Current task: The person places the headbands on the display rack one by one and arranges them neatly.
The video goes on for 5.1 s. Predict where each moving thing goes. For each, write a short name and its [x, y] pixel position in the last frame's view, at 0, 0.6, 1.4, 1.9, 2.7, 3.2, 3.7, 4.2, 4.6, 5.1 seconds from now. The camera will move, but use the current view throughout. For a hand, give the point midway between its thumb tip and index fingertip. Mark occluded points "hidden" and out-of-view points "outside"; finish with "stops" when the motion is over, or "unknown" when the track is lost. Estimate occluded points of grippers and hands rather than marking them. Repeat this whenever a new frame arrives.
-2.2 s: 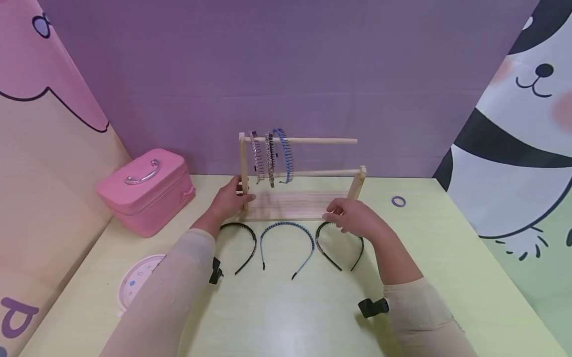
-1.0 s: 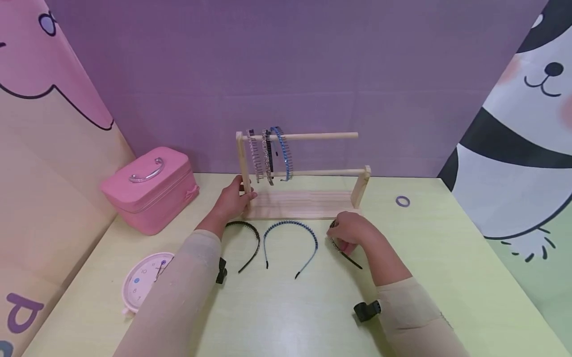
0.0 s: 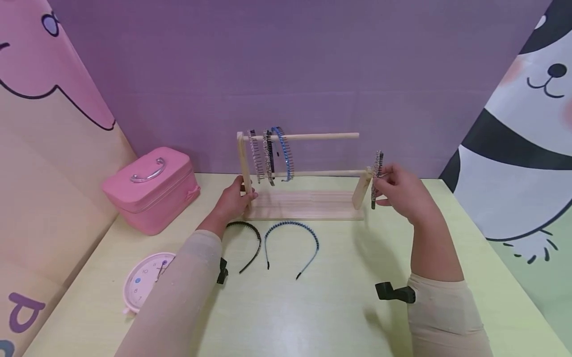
black patterned headband: [377, 179] [375, 144] [344, 146] [334, 156] [310, 156] [303, 155] stops
blue toothed headband: [291, 245] [291, 245] [291, 245] [291, 245] [291, 245] [291, 245] [291, 245] [291, 245] [291, 245] [318, 249]
right hand: [382, 177] [383, 152] [356, 156] [345, 164] [322, 164] [315, 164] [319, 166] [325, 173] [316, 215] [325, 238]

